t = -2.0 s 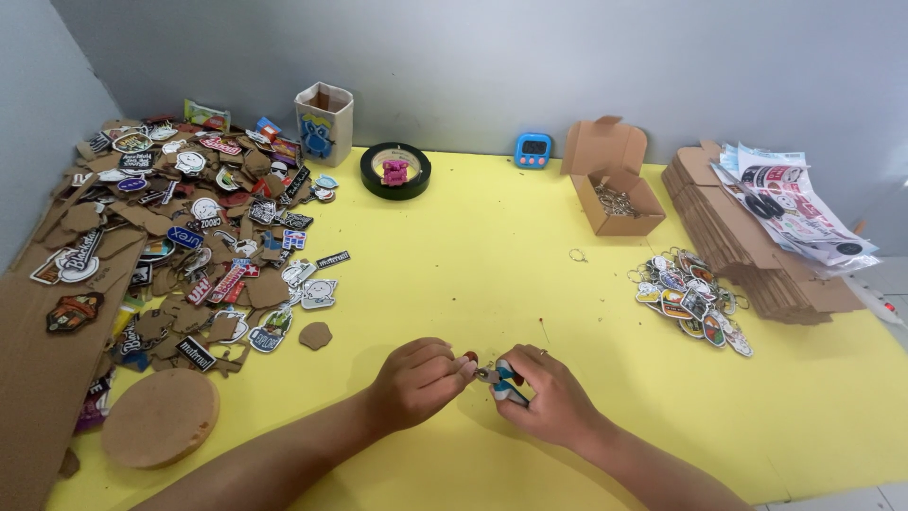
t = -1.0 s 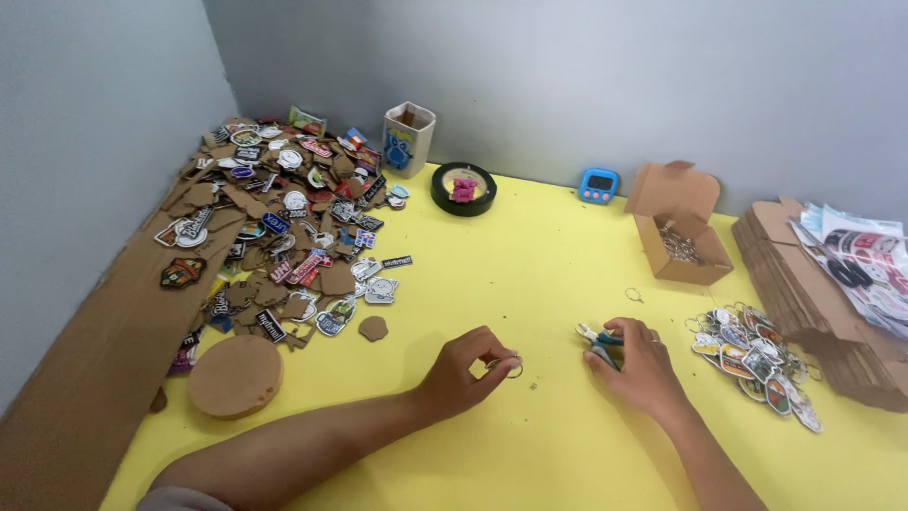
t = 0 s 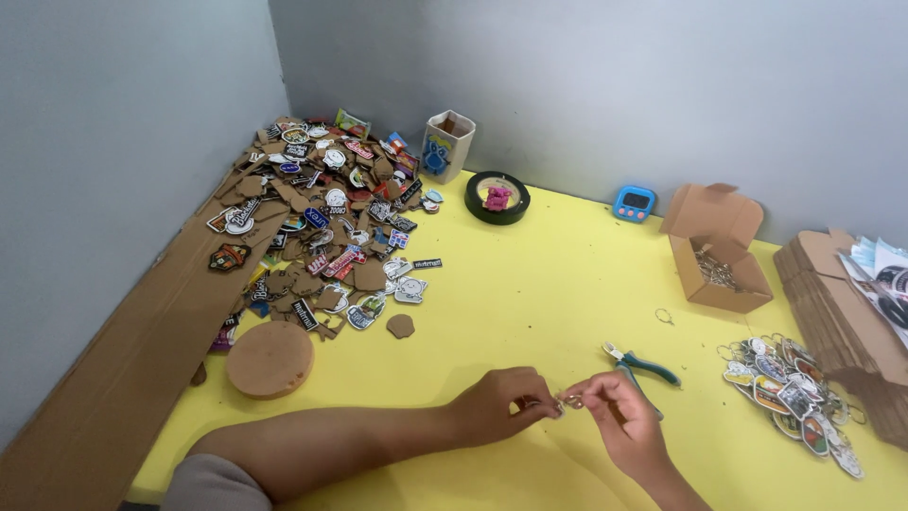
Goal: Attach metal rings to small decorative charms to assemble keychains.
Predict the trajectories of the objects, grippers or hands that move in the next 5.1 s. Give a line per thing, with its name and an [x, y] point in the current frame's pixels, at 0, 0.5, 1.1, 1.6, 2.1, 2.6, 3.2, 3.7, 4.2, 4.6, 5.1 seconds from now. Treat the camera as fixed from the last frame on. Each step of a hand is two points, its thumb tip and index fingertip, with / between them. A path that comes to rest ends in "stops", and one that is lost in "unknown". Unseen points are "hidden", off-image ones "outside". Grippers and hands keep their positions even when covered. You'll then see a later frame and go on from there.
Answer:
charm keychain with metal ring: [565, 403] [589, 392] [751, 378] hidden hidden hidden hidden hidden hidden hidden hidden
round white charm with brown back: hidden hidden hidden hidden hidden [508, 301] [534, 372] [539, 373] [543, 375] stops
thin red-headed pin: [612, 387] [612, 387] [612, 387] [612, 387] [612, 387] [612, 387] hidden hidden [572, 390] [565, 389] [563, 388]
left hand: [555, 411]/[554, 415] [551, 409]/[547, 404] [360, 221]/[351, 217] [342, 182]/[328, 143] [330, 179]/[339, 153] [512, 305]/[516, 281] [543, 374]/[538, 357] [542, 367]/[544, 368] [548, 366]/[539, 367] stops
right hand: [590, 395]/[588, 399] [623, 368]/[627, 356] [766, 365]/[767, 360] [752, 365]/[753, 361] [747, 366]/[744, 363] [692, 356]/[691, 346] [603, 386]/[607, 373] [613, 373]/[612, 373] [583, 391]/[584, 390] [575, 393]/[578, 392] [574, 393]/[577, 395]

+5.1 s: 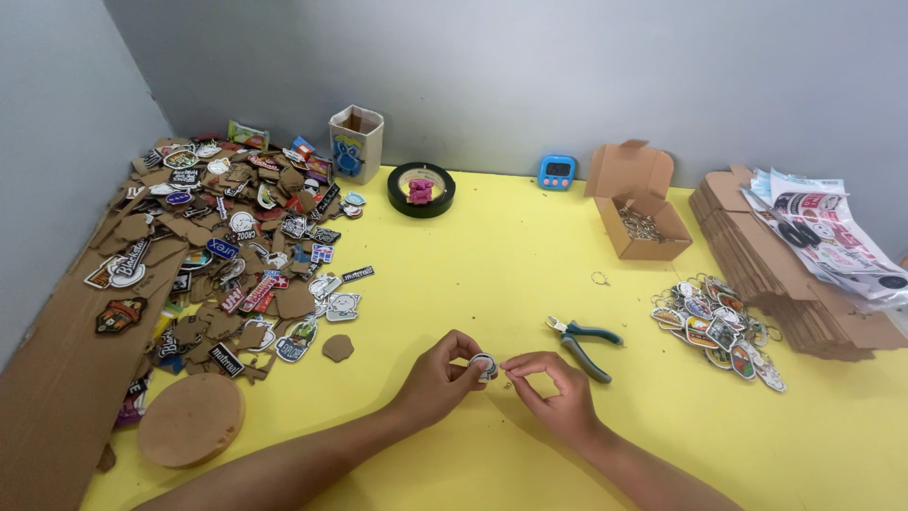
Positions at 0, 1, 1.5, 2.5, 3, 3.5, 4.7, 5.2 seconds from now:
left hand: [487, 358]/[477, 363] [493, 369]/[479, 373] [494, 368]/[479, 375] [494, 369]/[477, 378] [491, 370]/[477, 381] [496, 361]/[484, 366] [499, 374]/[500, 388] [497, 379]/[492, 398]
right hand: [512, 375]/[514, 376] [509, 378]/[517, 381] [508, 377]/[514, 381] [502, 377]/[516, 391] [494, 373]/[507, 388] [505, 368]/[502, 353] [504, 383]/[503, 374] [506, 381]/[509, 380]

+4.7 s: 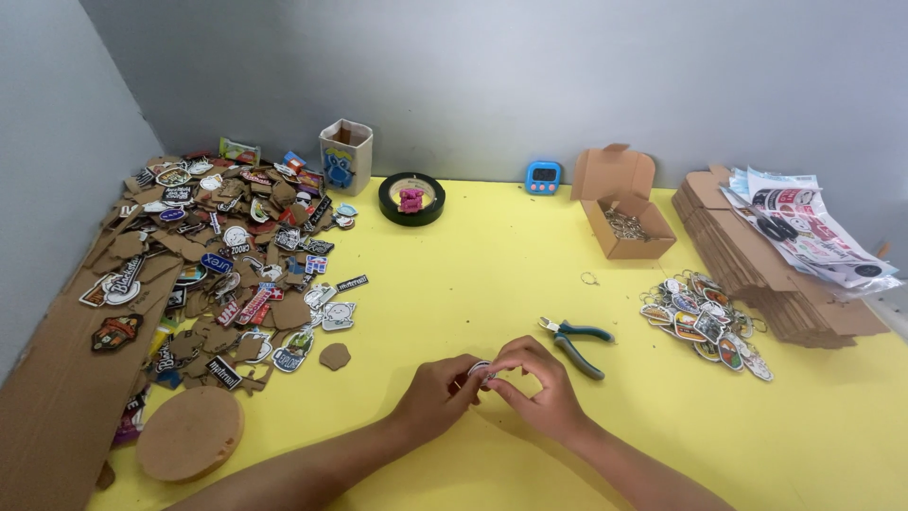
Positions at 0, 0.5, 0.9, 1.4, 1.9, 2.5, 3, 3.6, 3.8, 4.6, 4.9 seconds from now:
right hand: [489, 380]/[487, 372] [490, 379]/[493, 377] [499, 370]/[498, 370] [488, 373]/[492, 375] [488, 366]/[493, 371] [491, 366]/[497, 372] [486, 372]/[496, 381] [487, 378]/[489, 376] [496, 366]/[497, 369] stops

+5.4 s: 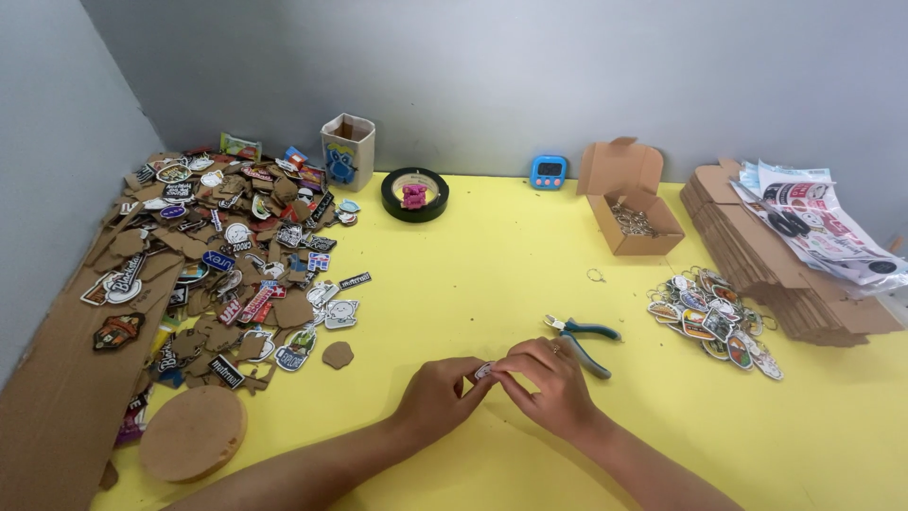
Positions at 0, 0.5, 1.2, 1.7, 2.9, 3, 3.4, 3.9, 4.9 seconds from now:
round white charm with brown back: [484, 372] [486, 372] [486, 374] [487, 371] [470, 349] [468, 346] [479, 349] [486, 360] [489, 362]
thin red-headed pin: hidden hidden hidden hidden [490, 389] [486, 393] [486, 390] [503, 368] [504, 365]
left hand: [492, 375]/[478, 393] [491, 377]/[475, 395] [494, 376]/[477, 395] [495, 375]/[478, 393] [475, 352]/[468, 334] [473, 350]/[460, 340] [466, 350]/[490, 343] [480, 365]/[493, 364] [484, 367]/[496, 363]
right hand: [497, 366]/[496, 368] [498, 362]/[504, 370] [496, 365]/[500, 369] [498, 368]/[506, 372] [502, 382]/[505, 387] [497, 385]/[500, 392] [493, 389]/[496, 390] [508, 369]/[512, 370] [510, 364]/[515, 369]

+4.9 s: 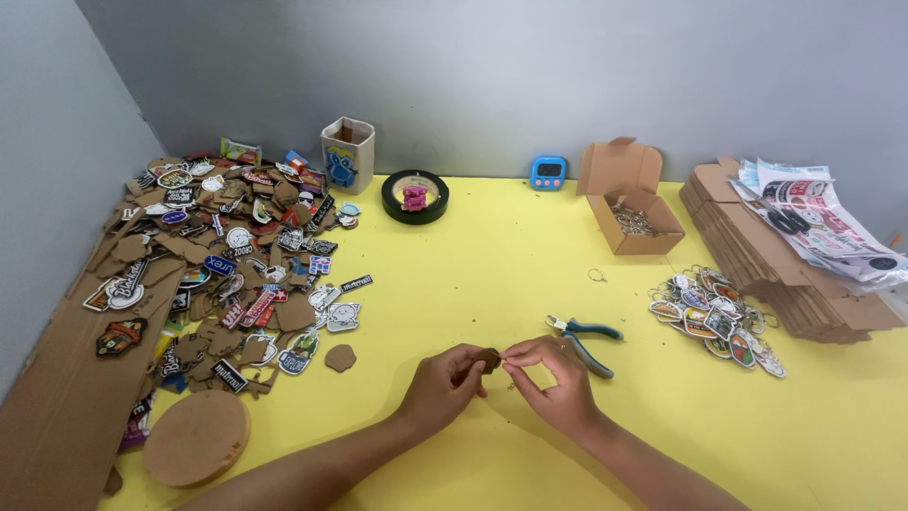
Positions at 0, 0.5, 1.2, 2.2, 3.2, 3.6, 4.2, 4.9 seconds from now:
left hand: [481, 366]/[493, 362] [482, 365]/[496, 362] [493, 376]/[498, 372] [491, 376]/[496, 383] stops

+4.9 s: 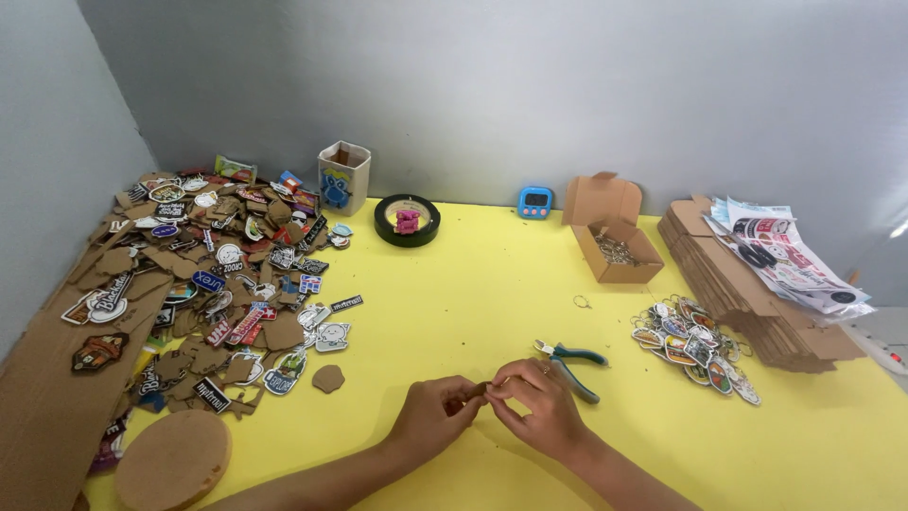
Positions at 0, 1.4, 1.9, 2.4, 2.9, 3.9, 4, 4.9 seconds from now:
round white charm with brown back: [481, 390] [482, 390] [480, 388] [478, 389] [469, 371] [472, 384] [474, 387] [477, 395]
left hand: [483, 399]/[485, 408] [484, 399]/[481, 411] [482, 398]/[480, 411] [483, 399]/[477, 412] [467, 377]/[476, 375] [473, 382]/[478, 393] [476, 387]/[480, 397] [480, 400]/[475, 410]
right hand: [490, 390]/[499, 399] [494, 389]/[497, 391] [490, 390]/[493, 388] [491, 387]/[495, 389] [508, 390]/[512, 392] [504, 393]/[508, 401] [498, 394]/[506, 400] [491, 394]/[496, 399]

